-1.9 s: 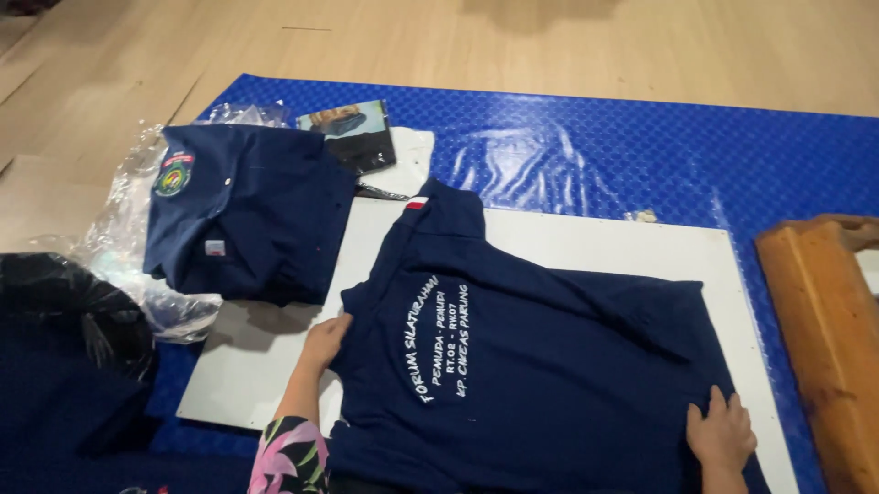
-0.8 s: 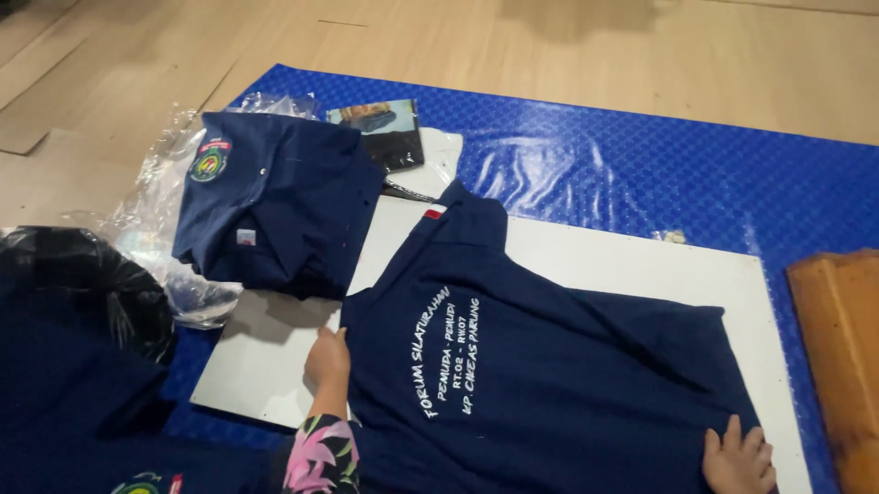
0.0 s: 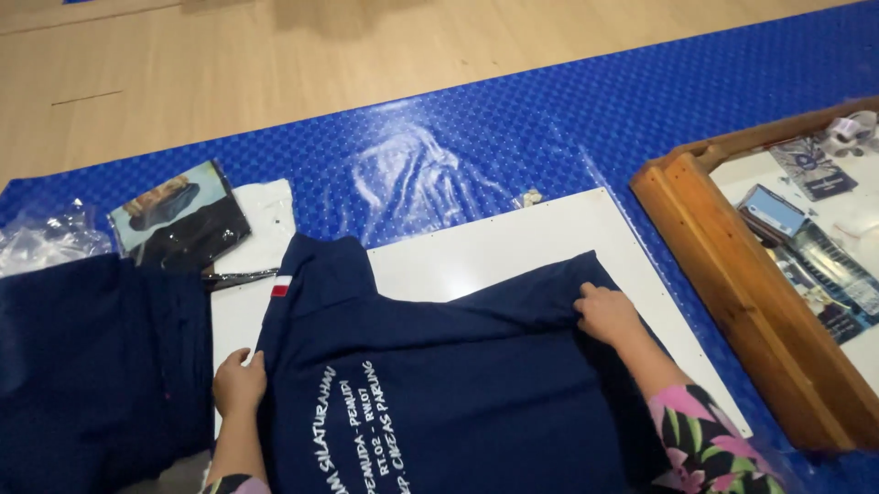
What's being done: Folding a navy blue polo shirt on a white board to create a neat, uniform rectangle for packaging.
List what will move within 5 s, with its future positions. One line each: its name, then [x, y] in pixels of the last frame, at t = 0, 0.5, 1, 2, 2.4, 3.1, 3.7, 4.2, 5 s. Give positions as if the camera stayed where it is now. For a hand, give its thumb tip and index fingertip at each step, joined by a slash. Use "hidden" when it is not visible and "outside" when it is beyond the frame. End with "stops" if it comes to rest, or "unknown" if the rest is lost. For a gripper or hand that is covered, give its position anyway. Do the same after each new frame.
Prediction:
navy polo shirt with white lettering: [442, 412] [435, 384] [470, 373] [451, 331] [453, 326] [454, 345] [460, 354] [453, 356] [463, 362]
left hand: [258, 354]/[248, 351] [242, 334]/[239, 340] [321, 291]/[326, 280] [336, 261]/[296, 249] [330, 386]/[298, 356] outside/[273, 484] outside outside outside
right hand: [582, 321]/[583, 313] [542, 261]/[556, 239] [589, 295]/[613, 275] [503, 227]/[528, 203] [529, 261]/[551, 232] [610, 402]/[636, 369] [682, 429]/[680, 403] [666, 429]/[649, 407] [699, 386]/[688, 373]

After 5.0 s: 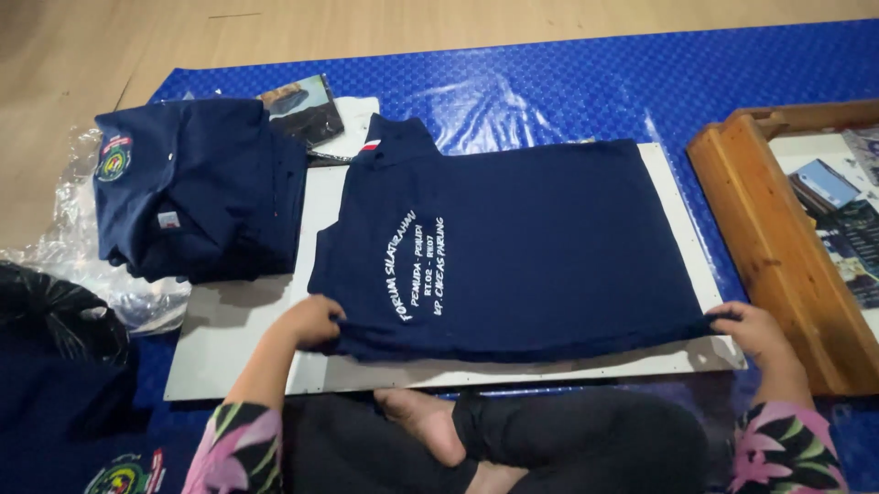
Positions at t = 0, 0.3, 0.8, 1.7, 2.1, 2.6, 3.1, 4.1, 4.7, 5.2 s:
navy polo shirt with white lettering: [503, 254] [500, 238] [497, 239] [496, 262] [493, 264] [502, 263] [500, 266] [481, 262] [499, 266] [500, 262]
left hand: [331, 329]/[344, 322] [337, 268]/[333, 251] [339, 306]/[327, 313] [317, 340]/[315, 347] [326, 337]/[325, 337] [333, 338]/[331, 343] [338, 339]/[335, 343] [318, 323]/[324, 325] [355, 321]/[360, 327] [338, 311]/[352, 305]
right hand: [713, 324]/[706, 313] [687, 269]/[697, 259] [682, 274]/[688, 280] [691, 283]/[704, 295] [648, 289]/[668, 267] [571, 314]/[588, 286] [387, 342]/[373, 315] [392, 307]/[386, 305] [437, 321]/[442, 324] [438, 313]/[440, 306]

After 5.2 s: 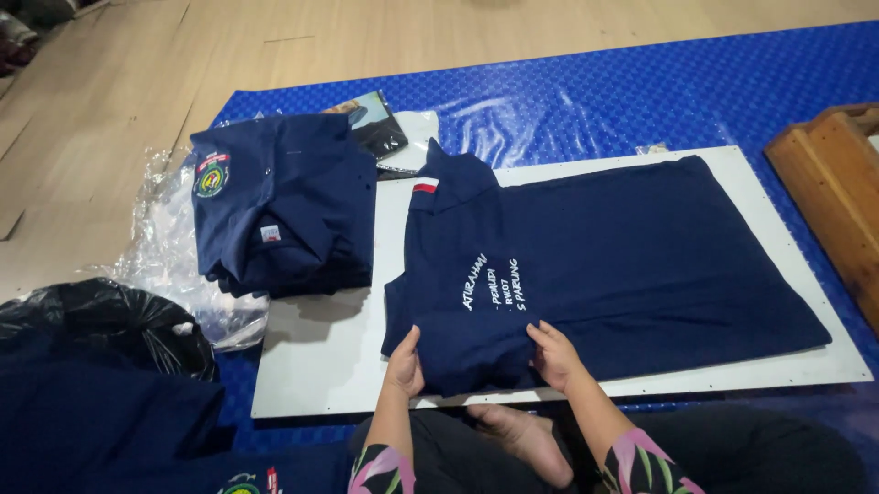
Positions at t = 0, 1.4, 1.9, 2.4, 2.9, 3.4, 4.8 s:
navy polo shirt with white lettering: [588, 272] [584, 275] [588, 278] [588, 274] [587, 272] [589, 270] [565, 279]
left hand: [419, 325]/[430, 319] [446, 375]/[444, 369] [443, 378]/[440, 372] [478, 348]/[471, 319] [417, 302]/[412, 307] [418, 304]/[416, 315] [400, 369]/[399, 372]
right hand: [524, 325]/[523, 318] [503, 369]/[500, 353] [507, 365]/[510, 364] [485, 349]/[484, 317] [481, 351]/[485, 311] [479, 350]/[485, 312] [740, 343]/[758, 326]

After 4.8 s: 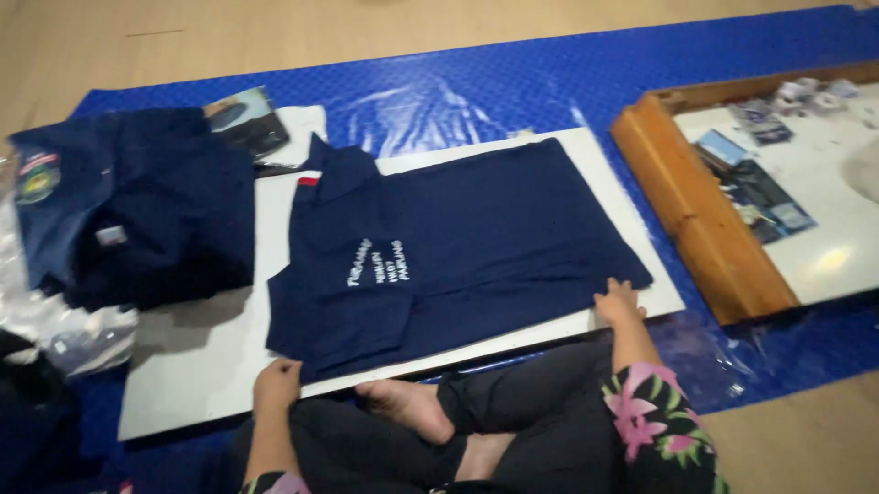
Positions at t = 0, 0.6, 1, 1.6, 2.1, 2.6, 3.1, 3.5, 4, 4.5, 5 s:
navy polo shirt with white lettering: [450, 257] [447, 257] [449, 254] [454, 261] [454, 258] [444, 261] [447, 264] [447, 270] [448, 288] [441, 290] [458, 283]
left hand: [299, 363]/[299, 367] [284, 357]/[282, 373] [284, 352]/[276, 353] [286, 345]/[273, 335] [352, 257]/[343, 242] [325, 244]/[302, 230] [297, 215]/[280, 206] [291, 214]/[287, 208] [282, 309]/[296, 302] [263, 304]/[282, 297] [315, 269]/[306, 259]
right hand: [597, 295]/[611, 279] [587, 277]/[602, 263] [572, 269]/[603, 255] [579, 265]/[606, 254] [529, 226]/[542, 204] [537, 190]/[545, 179] [528, 169]/[519, 150] [529, 161]/[529, 163] [568, 223]/[563, 213] [589, 246]/[574, 239] [451, 231]/[450, 223]

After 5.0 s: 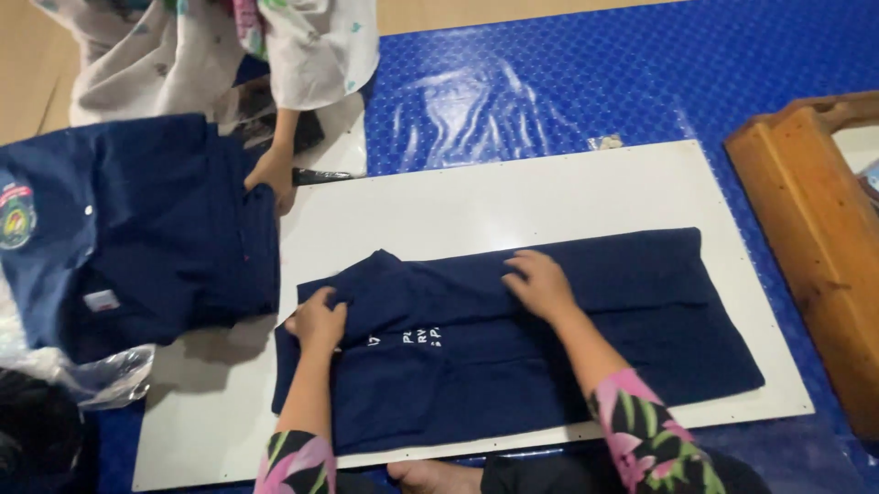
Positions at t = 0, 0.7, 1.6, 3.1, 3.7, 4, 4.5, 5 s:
left hand: [342, 304]/[334, 290] [292, 290]/[290, 302] [271, 296]/[265, 290] [333, 445]/[346, 418] [306, 335]/[312, 349] [313, 333]/[319, 339] [306, 348]/[294, 350] [329, 352]/[288, 339]
right hand: [509, 274]/[507, 262] [599, 261]/[617, 248] [594, 261]/[625, 239] [410, 425]/[401, 422] [358, 363]/[364, 329] [364, 358]/[372, 322] [372, 388]/[378, 334] [429, 425]/[411, 409]

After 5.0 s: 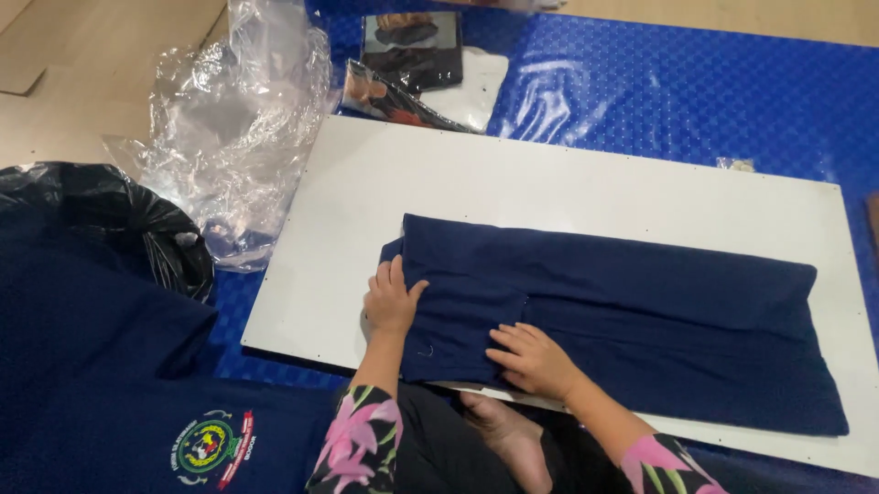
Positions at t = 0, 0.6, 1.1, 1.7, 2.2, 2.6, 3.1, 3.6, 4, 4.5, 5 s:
navy polo shirt with white lettering: [597, 320] [599, 323] [596, 323] [590, 322] [551, 310] [542, 310] [528, 313] [532, 309] [510, 302] [507, 308] [497, 306]
left hand: [428, 281]/[396, 258] [422, 261]/[427, 266] [413, 263]/[414, 266] [460, 263]/[450, 239] [423, 261]/[401, 235] [418, 256]/[394, 239] [630, 317]/[634, 308] [716, 290]/[684, 283] [640, 305]/[628, 283] [645, 347]/[643, 303] [651, 355]/[641, 306]
right hand: [501, 373]/[489, 353] [482, 343]/[473, 339] [482, 263]/[488, 266] [481, 266]/[498, 240] [665, 275]/[697, 265] [714, 283]/[725, 268] [743, 361]/[773, 349] [700, 357]/[705, 305] [648, 327]/[656, 298] [635, 370]/[650, 304] [626, 270]/[641, 245]

